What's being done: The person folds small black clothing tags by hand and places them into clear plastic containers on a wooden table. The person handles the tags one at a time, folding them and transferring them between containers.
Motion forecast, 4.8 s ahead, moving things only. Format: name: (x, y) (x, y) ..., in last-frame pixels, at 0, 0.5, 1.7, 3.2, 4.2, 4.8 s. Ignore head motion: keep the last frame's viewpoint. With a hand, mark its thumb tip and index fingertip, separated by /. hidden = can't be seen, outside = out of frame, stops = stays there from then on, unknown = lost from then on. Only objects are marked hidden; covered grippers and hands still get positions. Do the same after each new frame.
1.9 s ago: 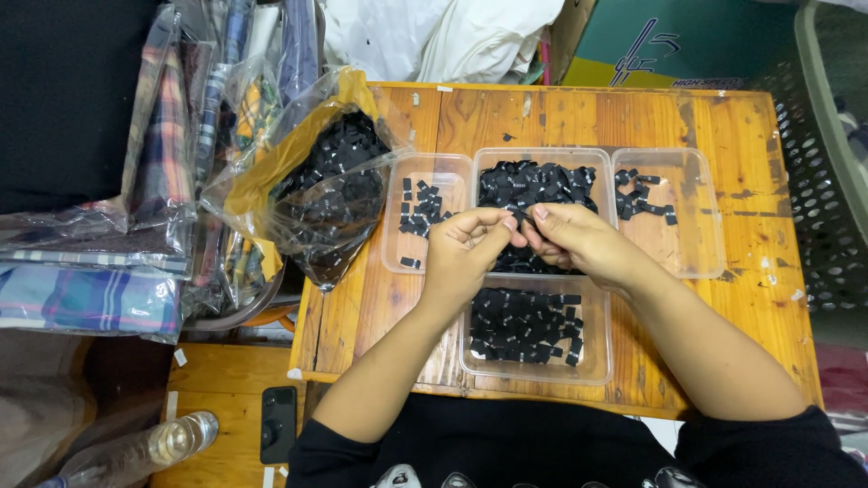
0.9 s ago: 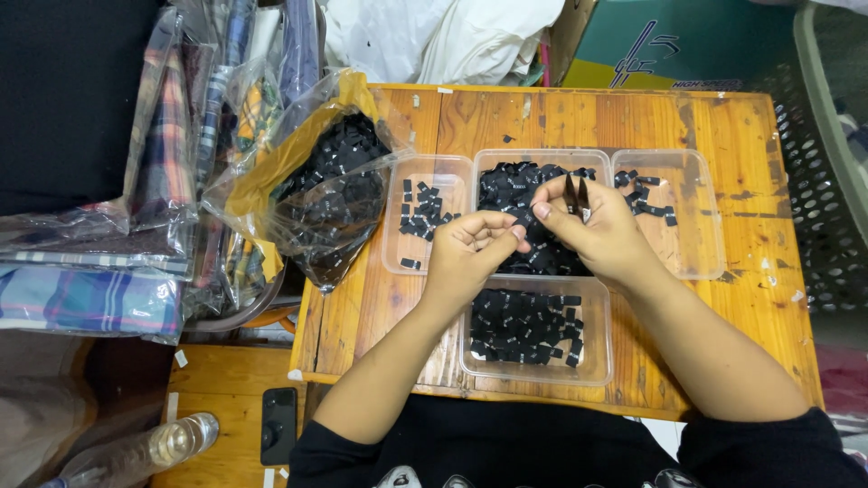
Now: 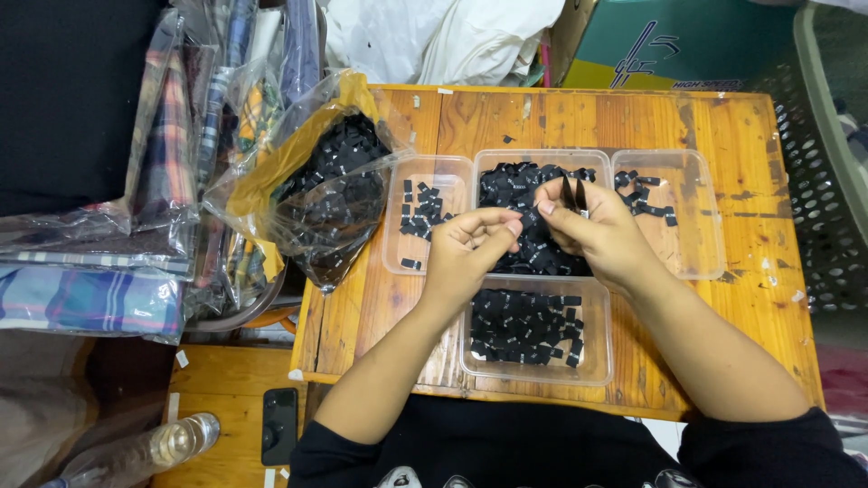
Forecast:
black thread snips: (575, 198) (573, 197) (540, 218) (532, 218) (570, 204) (588, 187)
left hand: (517, 227)/(520, 216) (511, 224)/(514, 220) (513, 223)/(521, 227) (524, 235)/(525, 236) (520, 230)/(525, 229) (514, 223)/(518, 223)
right hand: (542, 204)/(536, 206) (543, 202)/(538, 204) (545, 193)/(549, 244) (539, 194)/(549, 253) (525, 218)/(525, 210) (548, 193)/(542, 194)

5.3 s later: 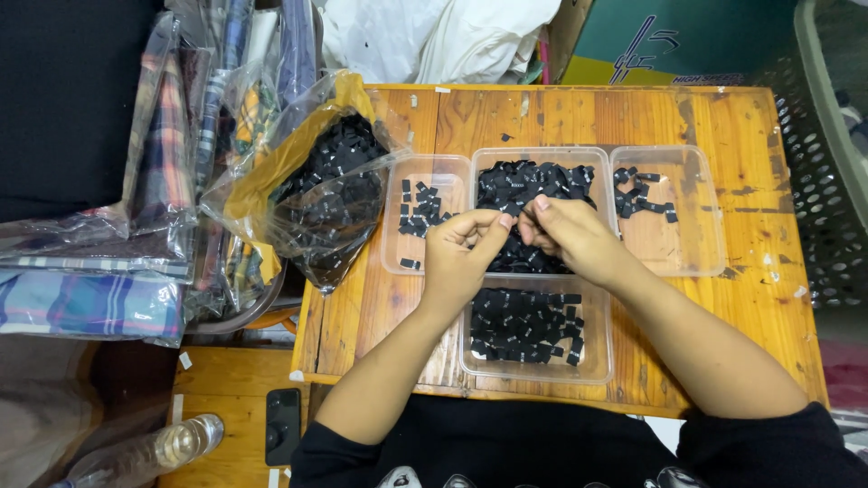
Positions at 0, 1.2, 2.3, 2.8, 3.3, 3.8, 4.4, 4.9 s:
black thread snips: (530, 213) (528, 212) (541, 239) (537, 315) (511, 356) (505, 353) (573, 294) (632, 183)
small black clothing tag: (515, 213) (514, 213) (507, 243) (515, 317) hidden hidden hidden hidden
left hand: (509, 219)/(514, 222) (509, 220)/(516, 223) (467, 263)/(514, 187) (431, 227)/(495, 186) (416, 214)/(486, 198) (418, 212)/(486, 202) (425, 213)/(487, 210) (466, 247)/(540, 216)
right hand: (538, 196)/(520, 242) (536, 189)/(534, 242) (507, 255)/(510, 234) (518, 325)/(524, 319) (514, 350)/(528, 350) (499, 359)/(515, 353) (570, 300)/(551, 303) (629, 184)/(635, 193)

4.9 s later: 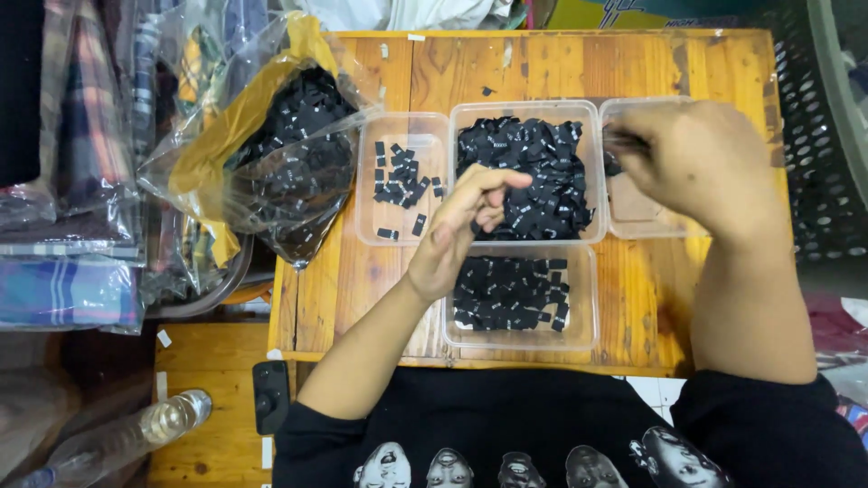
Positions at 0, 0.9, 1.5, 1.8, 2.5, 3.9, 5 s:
black thread snips: (624, 138) (558, 156) (561, 159) (564, 151) (560, 160) (508, 189) (558, 152)
left hand: (439, 219)/(523, 180) (507, 198)/(503, 179) (488, 188)/(489, 175) (483, 185)/(484, 173) (497, 194)/(493, 178) (487, 187)/(490, 179) (499, 196)/(500, 184)
right hand: (620, 139)/(626, 150) (510, 190)/(508, 176) (512, 180)/(511, 169) (519, 161)/(516, 163) (508, 171)/(505, 164) (508, 167)/(508, 212) (518, 157)/(512, 156)

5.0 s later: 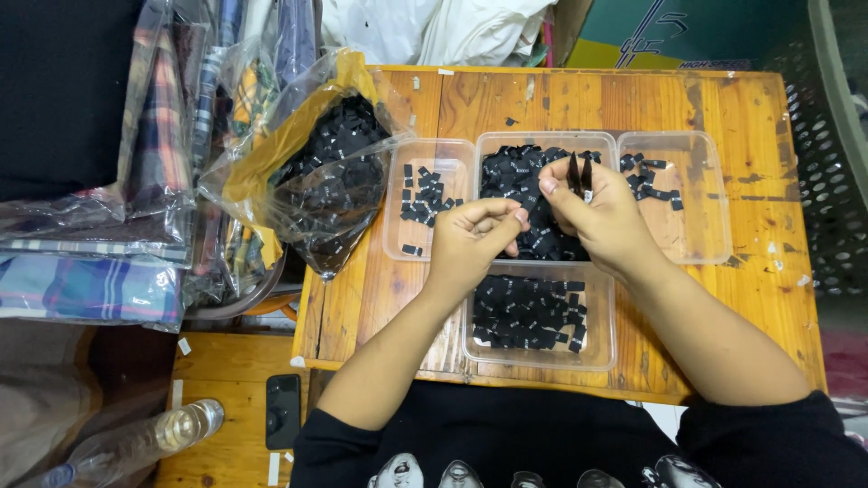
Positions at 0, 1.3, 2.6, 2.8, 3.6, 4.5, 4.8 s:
black thread snips: (580, 176) (562, 218) (570, 189) (575, 183) (528, 207) (526, 203) (530, 198)
left hand: (525, 215)/(525, 205) (509, 204)/(513, 203) (530, 214)/(525, 207) (519, 211)/(521, 207) stops
right hand: (543, 180)/(537, 179) (525, 209)/(524, 200) (531, 205)/(529, 199) (535, 197)/(531, 191) (530, 193)/(520, 226) (528, 186)/(523, 227) (537, 176)/(524, 219)

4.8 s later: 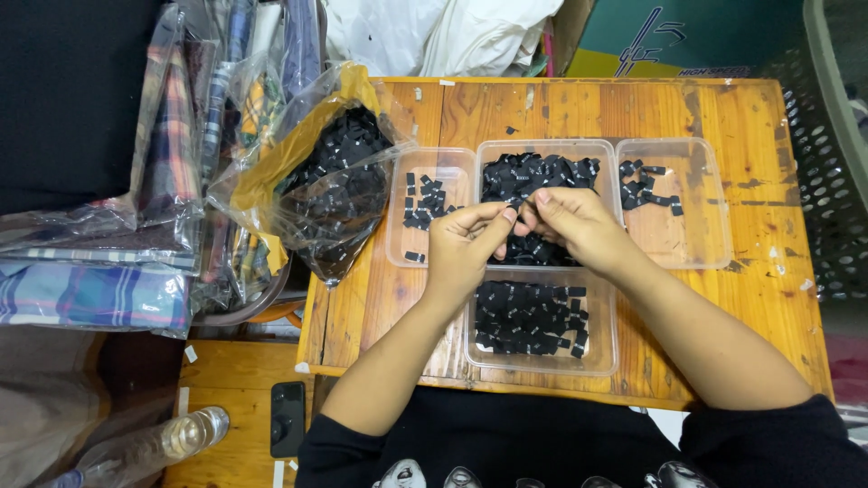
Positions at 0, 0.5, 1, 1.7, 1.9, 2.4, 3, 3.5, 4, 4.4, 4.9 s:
black thread snips: (529, 205) (527, 208) (526, 209) (526, 208) (531, 205) (567, 199) (613, 182) (705, 146) (635, 157) (535, 207) (543, 189)
small black clothing tag: (515, 205) (516, 206) (516, 206) (517, 207) (517, 206) (518, 222) (582, 197) hidden hidden hidden hidden
left hand: (515, 212)/(517, 205) (513, 213)/(516, 203) (513, 212)/(516, 203) (516, 213)/(517, 206) (514, 214)/(517, 207) (508, 209)/(518, 213) (518, 216)/(520, 219) (431, 166)/(441, 139) (447, 174)/(461, 156) (484, 195)/(485, 170) (487, 215)/(480, 207)
right hand: (535, 183)/(523, 225) (528, 193)/(526, 234) (525, 192)/(528, 234) (530, 191)/(531, 234) (534, 184)/(532, 225) (519, 211)/(516, 202) (578, 200)/(574, 194) (665, 152)/(686, 161) (606, 170)/(591, 164) (534, 220)/(523, 203) (534, 198)/(522, 194)

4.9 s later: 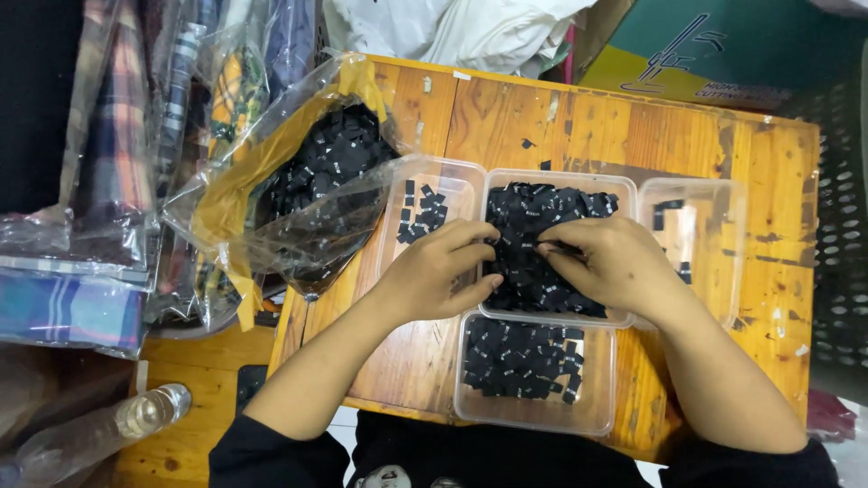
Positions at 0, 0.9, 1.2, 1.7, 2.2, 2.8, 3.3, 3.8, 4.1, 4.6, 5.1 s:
black thread snips: (563, 248) (578, 235) (583, 232) (584, 252) (603, 254) (587, 258) (599, 258) (611, 253) (624, 262) (610, 278) (629, 261)
left hand: (499, 276)/(492, 263) (535, 246)/(539, 238) (524, 244)/(526, 239) (526, 252)/(531, 244) (522, 260)/(539, 244) (528, 268)/(538, 248) (537, 280)/(538, 273) (533, 276)/(533, 273) stops
right hand: (551, 256)/(539, 248) (539, 252)/(538, 242) (546, 242)/(538, 225) (544, 260)/(541, 240) (567, 241)/(560, 235) (563, 275)/(555, 234) (568, 258)/(559, 227) (582, 254)/(571, 227) (569, 270)/(574, 244) (557, 291)/(563, 274) (577, 267)/(580, 261)

